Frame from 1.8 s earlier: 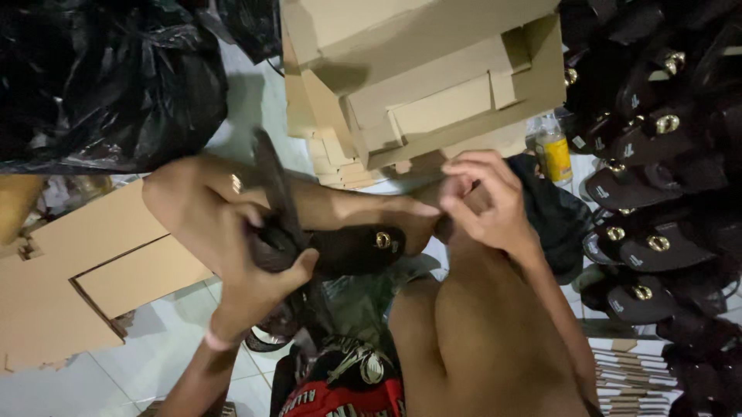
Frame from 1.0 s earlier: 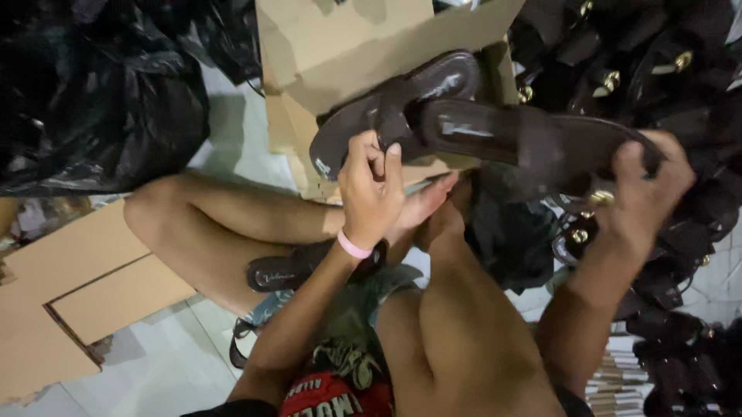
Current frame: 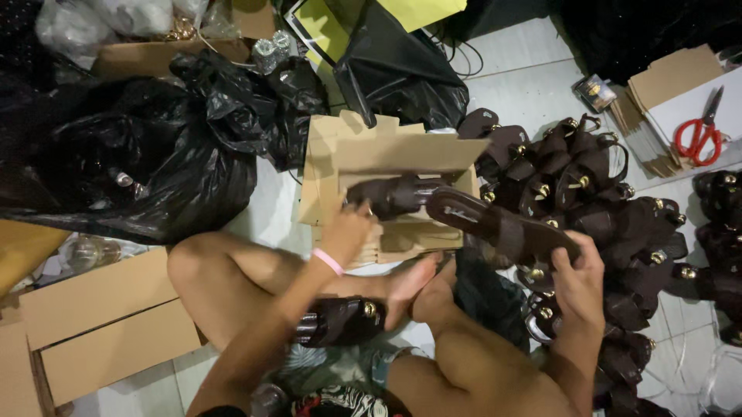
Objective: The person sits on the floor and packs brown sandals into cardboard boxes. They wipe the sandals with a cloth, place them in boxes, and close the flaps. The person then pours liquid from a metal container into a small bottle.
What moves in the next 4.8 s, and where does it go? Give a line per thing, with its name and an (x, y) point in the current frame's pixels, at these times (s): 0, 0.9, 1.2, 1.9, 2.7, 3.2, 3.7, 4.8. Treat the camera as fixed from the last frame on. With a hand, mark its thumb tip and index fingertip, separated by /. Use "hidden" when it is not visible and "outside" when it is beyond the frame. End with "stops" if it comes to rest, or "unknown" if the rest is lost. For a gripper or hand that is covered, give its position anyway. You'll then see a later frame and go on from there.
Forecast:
brown sandal with gold buckle: (504, 232) (415, 189) (415, 184) (392, 185) (392, 185) (392, 185) (392, 185) hidden
cardboard shoe box: (408, 197) (408, 197) (408, 197) (408, 197) (398, 187) (400, 183) (398, 182) (402, 194)
left hand: (368, 228)/(375, 219) (362, 212)/(367, 187) (361, 197)/(366, 179) (337, 210)/(333, 174) (352, 219)/(337, 176) (358, 214)/(338, 167) (355, 215)/(337, 167) (362, 227)/(376, 212)
right hand: (557, 249)/(561, 234) (446, 223)/(440, 208) (444, 213)/(442, 199) (463, 226)/(464, 192) (442, 224)/(450, 183) (416, 204)/(427, 170) (386, 168)/(376, 136) (435, 229)/(420, 216)

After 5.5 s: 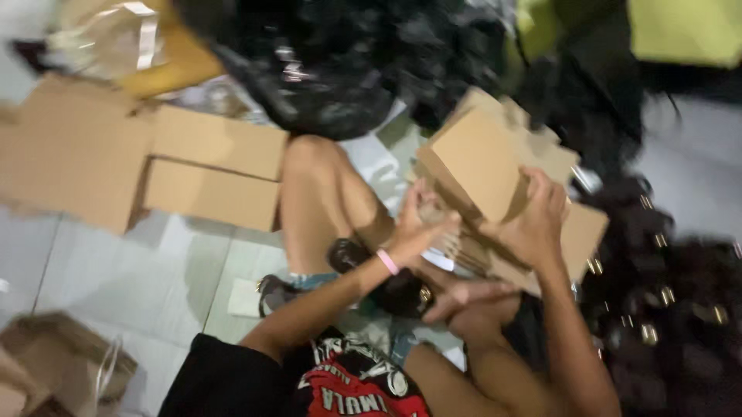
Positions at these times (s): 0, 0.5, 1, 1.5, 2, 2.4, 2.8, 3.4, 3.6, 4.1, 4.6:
cardboard shoe box: (478, 168) (140, 251) (185, 256) (201, 238) stops
cardboard shoe box: (568, 243) (568, 243) (568, 243) (568, 243) (568, 243) (588, 215) (510, 224) (514, 228) (513, 232) (525, 235) (518, 227)
left hand: (458, 220)/(427, 180) (167, 263)/(148, 257) (191, 256)/(212, 251) (201, 234)/(196, 234) (461, 223)/(499, 214) (476, 243)/(486, 225) (461, 191)/(477, 163) (463, 211)/(475, 213) (467, 213)/(477, 215) (483, 218)/(484, 202) (465, 141)/(466, 121)
right hand: (475, 221)/(526, 165) (413, 256)/(409, 215) (455, 264)/(451, 242) (459, 274)/(453, 254) (500, 249)/(499, 243) (522, 283)/(539, 262) (515, 241)/(541, 241) (539, 267)/(547, 254) (532, 264)/(538, 257) (550, 259)/(583, 246) (546, 268)/(565, 278)

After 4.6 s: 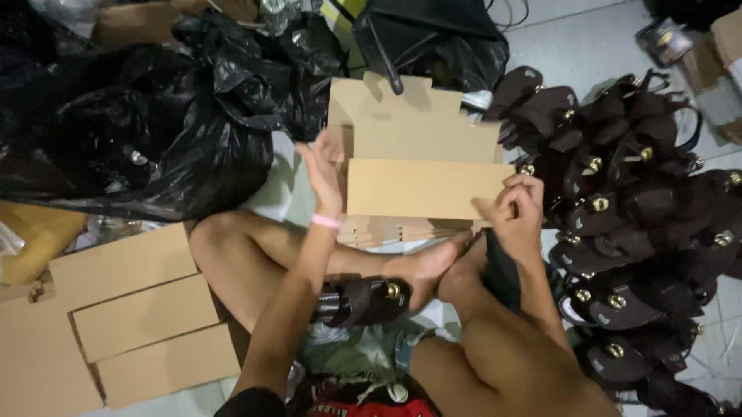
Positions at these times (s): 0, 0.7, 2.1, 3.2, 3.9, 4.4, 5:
brown sandal with gold buckle: (357, 302) (357, 302) (578, 203) (381, 188) hidden hidden hidden
brown sandal with gold buckle: (294, 378) (294, 378) (375, 183) (440, 206) (420, 180) stops
cardboard shoe box: (427, 185) (415, 171) stops
left hand: (333, 140)/(329, 118) (282, 291)/(265, 258) (311, 172)/(305, 153) (354, 244)/(352, 229) (365, 212)/(364, 200) (360, 208)/(366, 186) (342, 207)/(333, 178)
right hand: (479, 201)/(499, 199) (450, 241)/(464, 217) (572, 232)/(606, 215) (478, 230)/(459, 183) (463, 183)/(473, 161) (457, 192)/(456, 169) (484, 191)/(487, 170)

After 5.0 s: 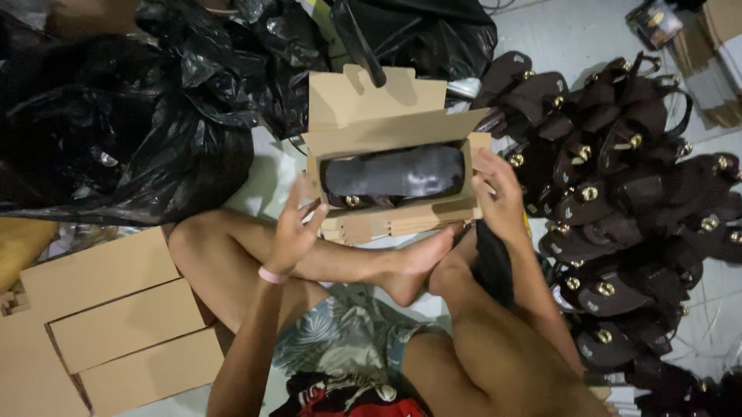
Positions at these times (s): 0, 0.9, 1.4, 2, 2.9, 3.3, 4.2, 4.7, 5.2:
cardboard shoe box: (394, 167) (412, 165) (410, 162) (408, 160) (413, 167) (413, 168) (246, 244) outside (185, 411)
left hand: (327, 203)/(317, 173) (347, 179)/(345, 160) (358, 194)/(351, 170) (364, 194)/(341, 144) (371, 208)/(384, 197) (369, 206)/(380, 195) (289, 252)/(246, 250) outside outside
right hand: (472, 182)/(475, 160) (469, 205)/(471, 157) (447, 199)/(469, 150) (409, 156)/(440, 98) (434, 212)/(410, 184) (439, 216)/(419, 193) (335, 276)/(295, 209) (334, 263)/(315, 242) (351, 252)/(334, 233)

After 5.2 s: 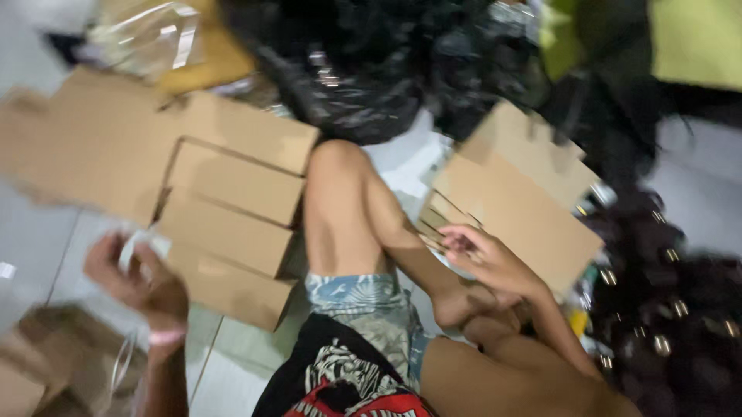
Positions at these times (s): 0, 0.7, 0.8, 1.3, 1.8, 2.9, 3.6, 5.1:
small plastic bottle with green cap: (580, 307) (580, 307) (580, 307) (580, 307) (580, 307) (643, 346) (697, 111) hidden
left hand: (144, 250)/(118, 244) outside outside (458, 279)/(465, 265) (479, 290)/(484, 288) (716, 360)/outside outside unknown
right hand: (450, 258)/(442, 234) (460, 240)/(450, 222) (461, 236)/(452, 219) (566, 278)/(581, 265) (562, 303)/(590, 292) (637, 337)/(659, 314) outside unknown

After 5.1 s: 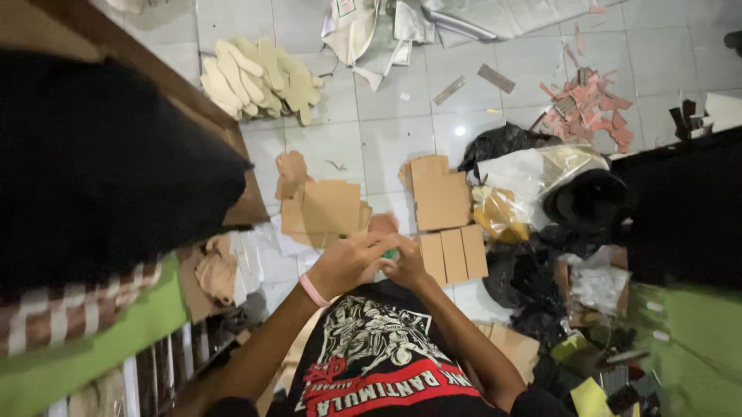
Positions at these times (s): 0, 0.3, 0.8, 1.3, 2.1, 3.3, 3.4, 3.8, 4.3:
small plastic bottle with green cap: (391, 255) (372, 139) (416, 9) outside outside (401, 5) (417, 16) (448, 69) (444, 108)
red and white metal can: hidden hidden outside outside outside outside outside (483, 25) (479, 79)
left hand: (385, 264)/(396, 245) (386, 125)/(375, 124) outside/(370, 5) outside outside outside (419, 4)/(417, 2) (444, 56)/(445, 51) (446, 101)/(449, 92)
right hand: (377, 256)/(376, 238) (372, 133)/(374, 121) outside outside outside outside outside (470, 45)/(496, 12) (469, 102)/(491, 69)

